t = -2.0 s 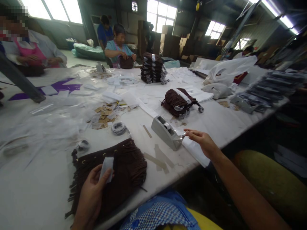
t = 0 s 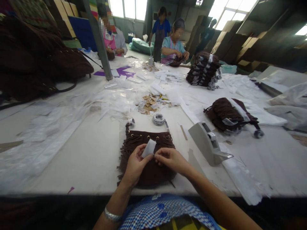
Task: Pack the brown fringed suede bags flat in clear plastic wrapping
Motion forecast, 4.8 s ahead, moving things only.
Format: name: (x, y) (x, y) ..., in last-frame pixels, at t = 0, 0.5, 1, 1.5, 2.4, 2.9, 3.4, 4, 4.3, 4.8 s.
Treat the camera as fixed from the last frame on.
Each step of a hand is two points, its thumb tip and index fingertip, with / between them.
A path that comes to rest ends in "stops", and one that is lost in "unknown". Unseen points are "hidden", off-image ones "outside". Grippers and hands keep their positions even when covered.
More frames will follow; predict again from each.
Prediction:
white wrapped tassel: (149, 149) (149, 149) (149, 149) (149, 149) (154, 145) (157, 140) stops
coiled strap in white wrapping: (158, 119) (158, 119) (158, 119) (158, 119) (158, 119) (157, 120) (155, 134) hidden hidden hidden
left hand: (152, 155)/(147, 145) (153, 154)/(148, 145) (152, 155)/(148, 146) (152, 155)/(148, 146) (151, 153)/(150, 143) (158, 138)/(155, 140) (158, 140)/(153, 143) (154, 130)/(150, 133) (155, 134)/(151, 133) (151, 170)/(157, 151)
right hand: (155, 156)/(156, 158) (151, 155)/(152, 159) (153, 155)/(154, 159) (155, 154)/(153, 156) (168, 130)/(165, 128) (160, 119)/(158, 115) (156, 132)/(153, 134) (160, 137)/(153, 134) (155, 139)/(155, 138) (166, 175)/(159, 154)

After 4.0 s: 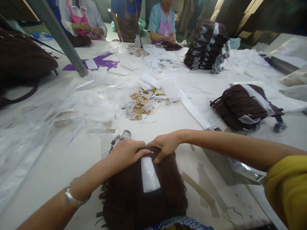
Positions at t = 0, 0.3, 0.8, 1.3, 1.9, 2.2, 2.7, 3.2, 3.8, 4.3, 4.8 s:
brown fringed suede bag: (145, 190) (147, 191) (145, 186) (146, 180) (150, 177) (150, 174) (155, 180) (156, 184) stops
left hand: (148, 152)/(143, 154) (150, 153)/(146, 149) (149, 222)/(156, 192) outside/(162, 228) (158, 222)/(166, 208) (156, 216)/(161, 202) (156, 229)/(171, 212) outside (85, 226)/(90, 228) (100, 222)/(106, 225) (94, 205)/(101, 198)
right hand: (158, 164)/(148, 159) (152, 163)/(151, 160) outside/(159, 201) outside/(183, 225) (192, 221)/(185, 209) (195, 198)/(182, 182) (208, 202)/(194, 190) (168, 219)/(161, 205) (169, 217)/(161, 206) stops

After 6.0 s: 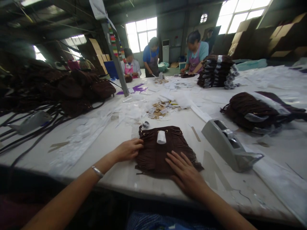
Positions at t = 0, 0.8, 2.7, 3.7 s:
brown fringed suede bag: (164, 152) (164, 152) (164, 152) (164, 146)
folded white sheet: hidden hidden (166, 94) (154, 169)
left hand: (139, 151)/(144, 150) (137, 141)/(140, 138) (164, 172)/(173, 167) (159, 165)/(170, 159)
right hand: (174, 174)/(165, 160) (174, 177)/(165, 160) (169, 91)/(166, 95) (168, 173)/(165, 170)

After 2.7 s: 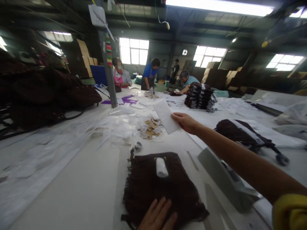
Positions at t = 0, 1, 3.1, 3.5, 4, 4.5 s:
brown fringed suede bag: (162, 190) (165, 183) (154, 185) stops
folded white sheet: (166, 116) (156, 229) hidden hidden hidden hidden
long translucent wrapping strip: hidden hidden (253, 145) (185, 211) (186, 206) (175, 206)
left hand: (165, 225)/(177, 217) (165, 224)/(177, 211) outside/(177, 218) (169, 220)/(170, 197) (168, 226)/(164, 194) outside
right hand: (171, 115)/(166, 117) outside/(170, 227) (251, 138)/(246, 139) (189, 221)/(172, 184) (181, 197)/(175, 168) (176, 199)/(174, 169)

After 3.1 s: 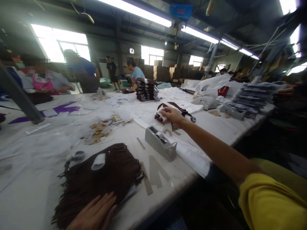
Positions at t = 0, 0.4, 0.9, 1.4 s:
long translucent wrapping strip: (163, 115) (109, 185) (115, 181) (108, 188)
left hand: (114, 214)/(119, 197) (104, 204)/(108, 184) (103, 209)/(92, 185) (101, 216)/(113, 207)
right hand: (160, 111)/(160, 113) (110, 191)/(99, 171) (106, 177)/(108, 156) (100, 182)/(111, 158)

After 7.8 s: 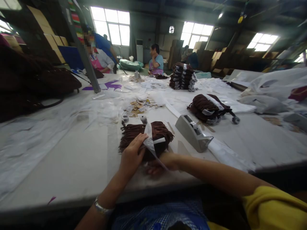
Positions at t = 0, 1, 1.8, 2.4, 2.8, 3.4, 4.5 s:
white wrapped tassel: (143, 119) (143, 119) (143, 119) (146, 117) (149, 131) (151, 133) hidden
long translucent wrapping strip: (150, 141) (157, 140) (174, 116) hidden hidden (157, 111) (153, 135)
left hand: (143, 147)/(148, 136) (151, 162)/(156, 151) (150, 159)/(156, 157) (148, 157)/(156, 154) (147, 149)/(150, 138) (147, 149)/(155, 140) (148, 151)/(152, 146)
right hand: (147, 164)/(148, 166) (169, 164)/(160, 158) (171, 113)/(169, 111) (148, 122)/(147, 113) (158, 136)/(147, 134) (146, 120)/(147, 113) (156, 152)/(146, 146)

